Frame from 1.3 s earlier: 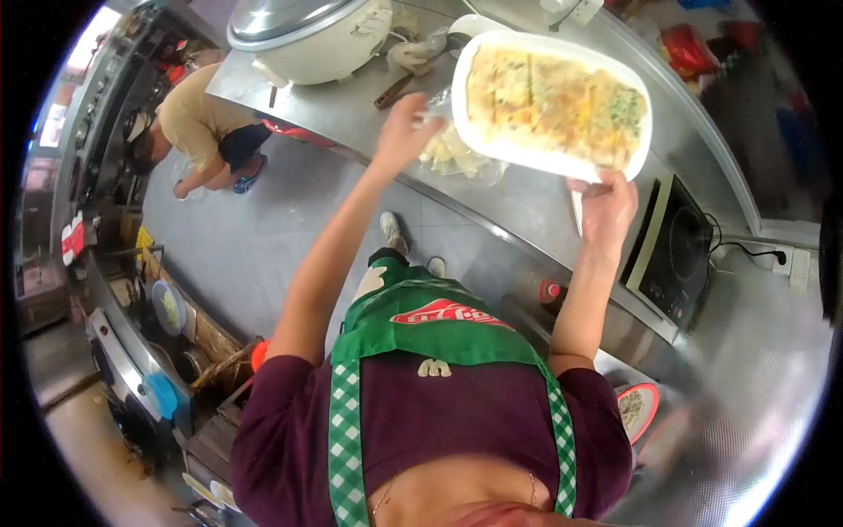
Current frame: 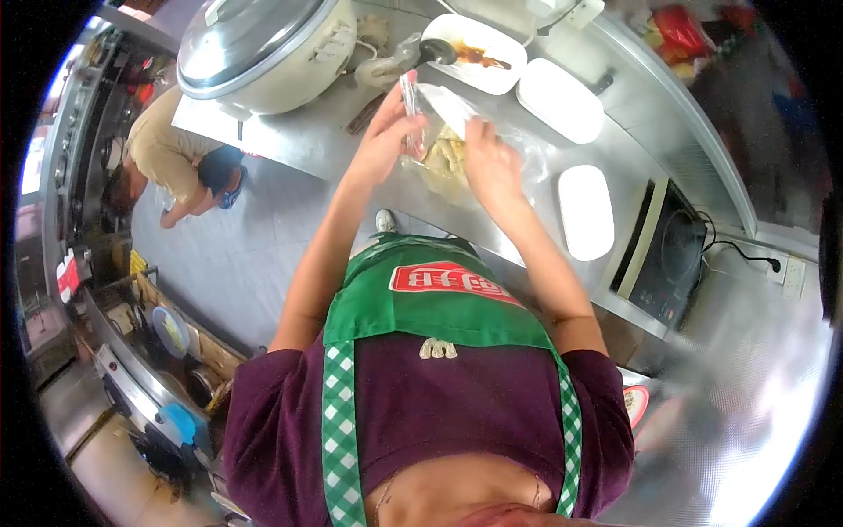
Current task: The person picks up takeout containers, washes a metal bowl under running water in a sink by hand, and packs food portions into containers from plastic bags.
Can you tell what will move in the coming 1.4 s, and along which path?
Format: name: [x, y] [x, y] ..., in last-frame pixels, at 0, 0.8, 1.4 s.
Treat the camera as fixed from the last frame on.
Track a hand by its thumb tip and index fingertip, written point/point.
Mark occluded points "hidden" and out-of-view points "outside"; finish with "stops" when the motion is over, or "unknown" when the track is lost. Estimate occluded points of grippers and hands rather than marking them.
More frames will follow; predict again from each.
right hand: [477, 144]/[480, 134] [473, 147]/[473, 137] [500, 131]/[499, 121]

